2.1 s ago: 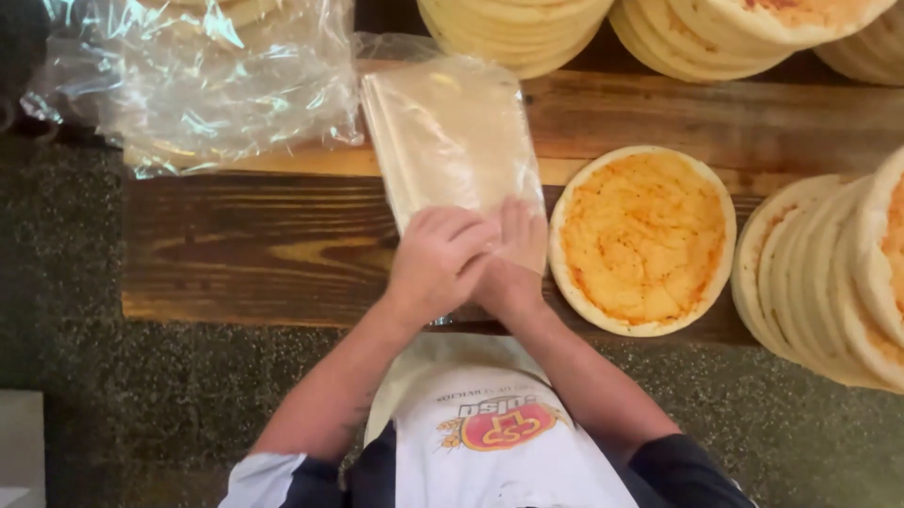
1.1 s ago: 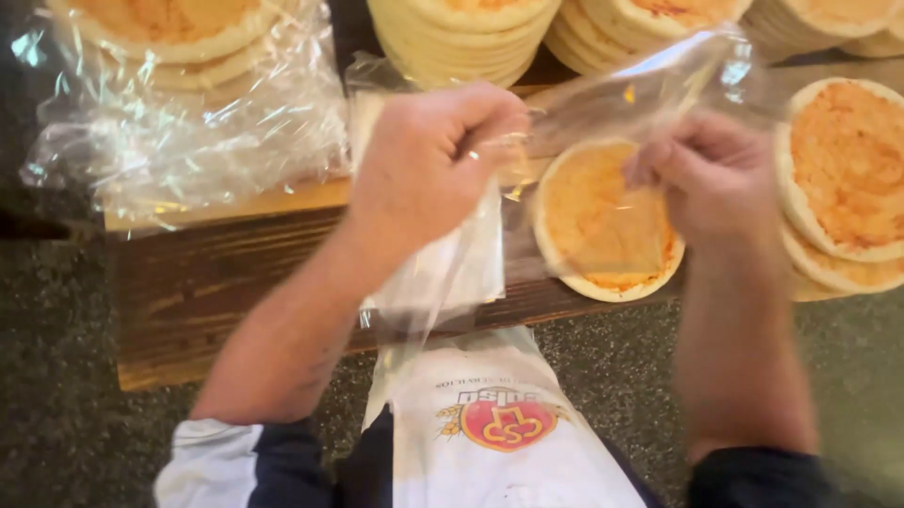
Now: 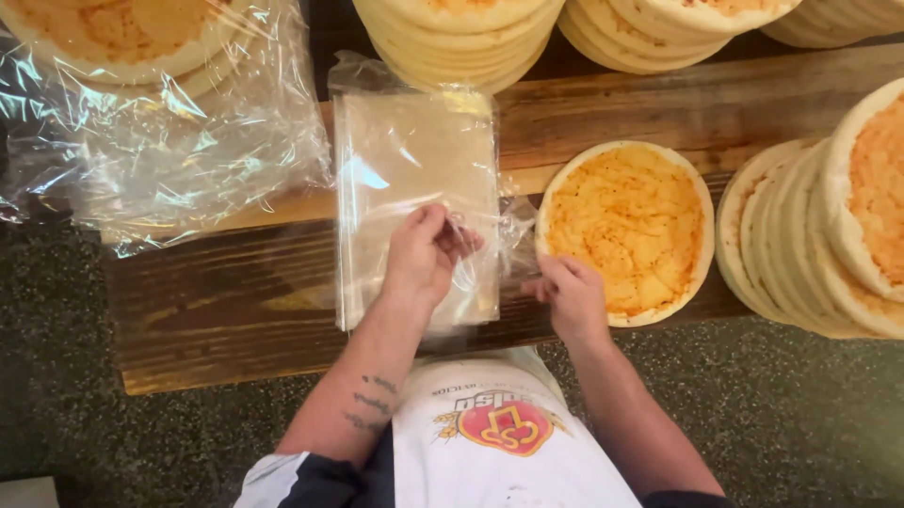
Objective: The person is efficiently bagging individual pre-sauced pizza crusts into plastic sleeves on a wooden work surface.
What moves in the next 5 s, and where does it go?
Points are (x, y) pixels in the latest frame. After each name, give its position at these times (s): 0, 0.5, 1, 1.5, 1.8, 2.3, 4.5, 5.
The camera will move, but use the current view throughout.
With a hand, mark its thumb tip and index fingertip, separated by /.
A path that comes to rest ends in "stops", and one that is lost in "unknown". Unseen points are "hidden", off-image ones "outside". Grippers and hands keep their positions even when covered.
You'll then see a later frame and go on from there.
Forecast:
sauced pizza crust: (626, 233) (626, 233) (626, 233) (626, 233) (614, 237) (673, 258) hidden outside
clear plastic bag: (445, 226) (433, 227) (491, 158) (445, 203) (415, 204) (397, 191) outside (192, 64)
left hand: (442, 206)/(445, 215) (465, 291)/(463, 267) (244, 121)/(290, 144) (449, 245)/(452, 246) (475, 250)/(481, 243) (443, 208)/(438, 200) outside (125, 228)/(114, 228)
right hand: (539, 259)/(550, 282) (494, 278)/(511, 283) (678, 136)/(664, 146) (589, 258)/(591, 210) (646, 226)/(723, 173) (725, 281)/(728, 236) outside (408, 157)/(431, 151)

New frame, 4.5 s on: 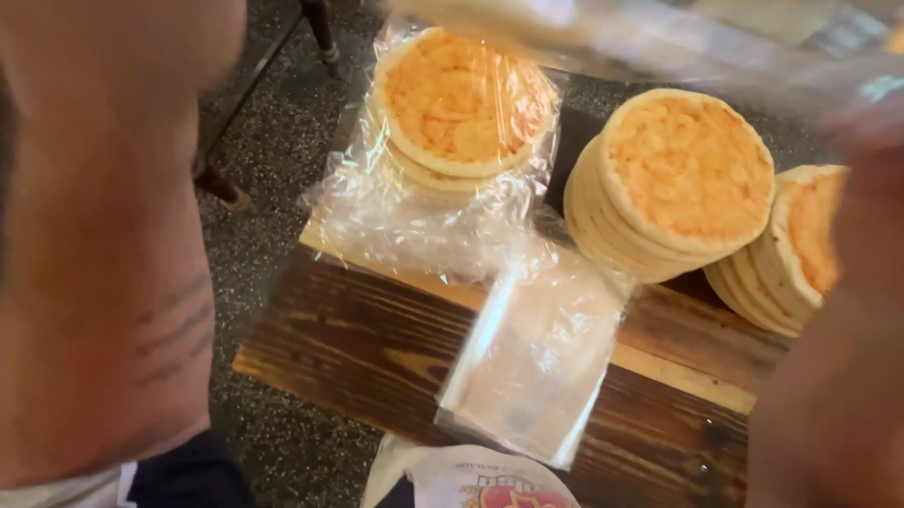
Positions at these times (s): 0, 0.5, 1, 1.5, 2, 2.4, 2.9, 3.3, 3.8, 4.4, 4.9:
clear plastic bag: (621, 35) (413, 153) stops
clear plastic bag: hidden hidden hidden hidden (699, 400) (750, 427) (869, 472) (661, 401) (637, 383) (654, 389) (668, 397)
stack of folded clear plastic bags: (534, 353) (534, 353) (561, 370) (694, 389) (695, 390) (728, 401) (692, 391) (669, 385) stops
left hand: (332, 28)/(342, 69) (358, 249)/(354, 246) (519, 373)/(502, 374) (660, 476)/(689, 440) (663, 500)/(688, 447) outside/(730, 447) (900, 418)/outside (717, 492)/(717, 462) (705, 483)/(691, 471) (711, 462)/(701, 463) (721, 468)/(719, 469)
right hand: outside/(888, 138) (564, 299)/(579, 302) (614, 410)/(617, 423) (763, 462)/(765, 460) (667, 458)/(695, 444) outside outside (717, 447)/(718, 452) (712, 460)/(712, 465) (715, 473)/(719, 491) (723, 477)/(715, 468)

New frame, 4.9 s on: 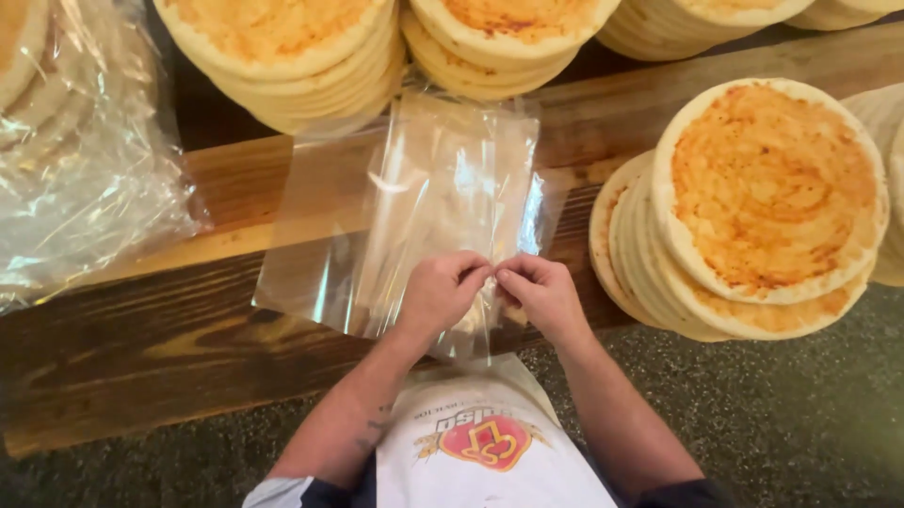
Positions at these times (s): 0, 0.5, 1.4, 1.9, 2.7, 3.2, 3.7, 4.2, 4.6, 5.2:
sauced pizza crust: (271, 20) (271, 20) (271, 20) (271, 20) (271, 20) outside (443, 136) (380, 313) (391, 301) (165, 276)
clear plastic bag: (417, 233) (417, 232) (424, 232) (380, 220) (343, 253) (340, 260) (305, 219) (322, 208) (339, 207) (205, 283)
left hand: (491, 269)/(494, 270) (490, 278)/(485, 284) (402, 196)/(410, 197) (182, 177)/(172, 181) (325, 303)/(333, 280) (353, 321)/(350, 310) (326, 249)/(332, 253) (328, 278)/(337, 279) (286, 324)/(279, 320) outside/(14, 415)
right hand: (499, 276)/(492, 271) (501, 272)/(506, 281) (463, 296)/(487, 257) (523, 179)/(535, 170) (397, 186)/(398, 148) outside (547, 161)/(570, 64) (442, 286)/(466, 248) (451, 234)/(462, 228) (392, 263)/(403, 262)

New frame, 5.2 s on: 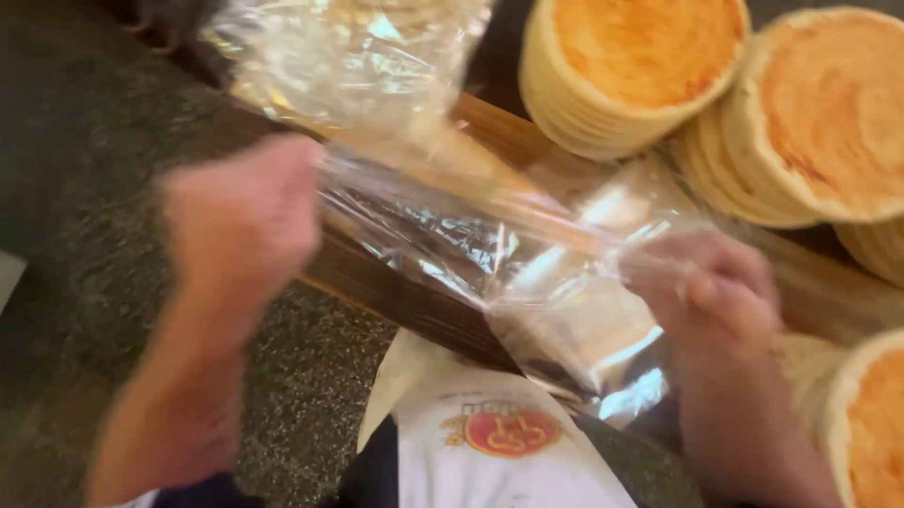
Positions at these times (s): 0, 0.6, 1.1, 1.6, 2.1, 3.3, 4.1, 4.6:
sauced pizza crust: (452, 183) (309, 195) (280, 175) stops
clear plastic bag: (452, 205) (304, 214) (269, 195) stops
clear plastic bag: hidden (543, 254) (543, 281) (591, 252) (606, 257) (631, 253) (606, 260) (627, 268)
left hand: (292, 173)/(306, 211) (293, 296)/(277, 250) (477, 336)/(489, 303) (598, 346)/(613, 319) (633, 339)/(624, 333) (645, 357)/(634, 331) (635, 374)/(623, 353) (620, 313)/(616, 313)
right hand: (665, 303)/(667, 306) (361, 272)/(340, 212) (574, 338)/(605, 319) (624, 362)/(648, 349) (657, 364)/(664, 356) (631, 323)/(634, 341) (628, 350)/(635, 350) (643, 337)/(638, 362)

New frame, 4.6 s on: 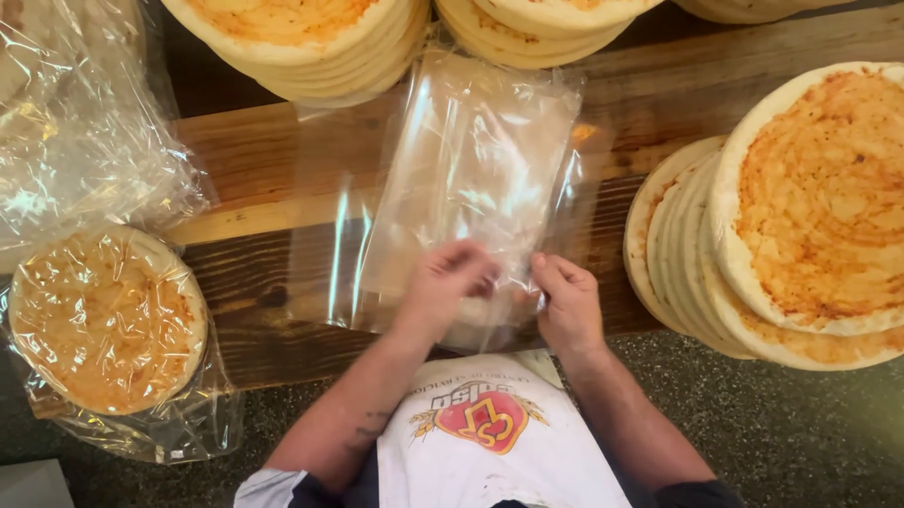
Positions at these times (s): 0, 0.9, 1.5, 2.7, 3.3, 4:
sauced pizza crust: (282, 14) (282, 14) (282, 14) (344, 73) (351, 339) (318, 291)
clear plastic bag: (445, 226) (357, 226) (314, 223) (285, 187) (299, 205) (313, 270)
left hand: (487, 255)/(483, 258) (178, 179)/(176, 163) (310, 297)/(315, 300) (336, 252)/(350, 262) (348, 277)/(361, 266) (260, 382)/(268, 406)
right hand: (532, 255)/(538, 285) (504, 212)/(528, 234) (444, 283)/(445, 249) (570, 101)/outside (430, 328)/(464, 283) (463, 313)/(463, 312)

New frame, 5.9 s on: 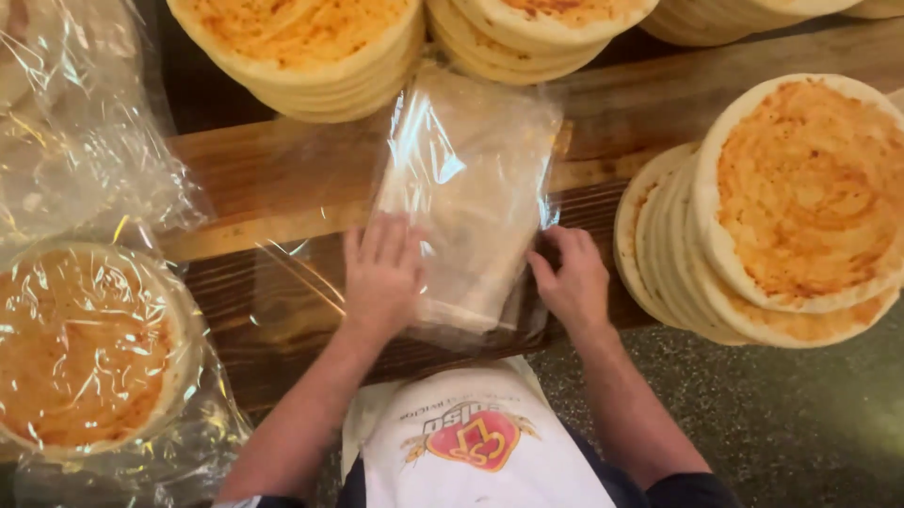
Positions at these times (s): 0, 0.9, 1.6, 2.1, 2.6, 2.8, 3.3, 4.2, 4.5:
sauced pizza crust: (294, 20) (294, 20) (294, 20) (294, 20) (294, 20) (294, 20) outside (447, 352) (387, 322)
clear plastic bag: (410, 226) (419, 226) (446, 227) (434, 243) (299, 222) (311, 233) (319, 215) (302, 227) (316, 202)
left hand: (429, 270)/(429, 241) (492, 281)/(486, 274) (417, 209)/(416, 216) (340, 239)/(345, 222) (155, 323)/(162, 312) (322, 308)/(319, 301) (338, 304)/(337, 279) (349, 243)/(358, 241) (335, 267)/(336, 261)
right hand: (528, 256)/(543, 235) (541, 248)/(538, 252) (532, 257)/(542, 289) (511, 244)/(526, 250) (477, 249)/(476, 233) (448, 286)/(453, 261) outside (515, 330)/(523, 285) (456, 341)/(491, 291)

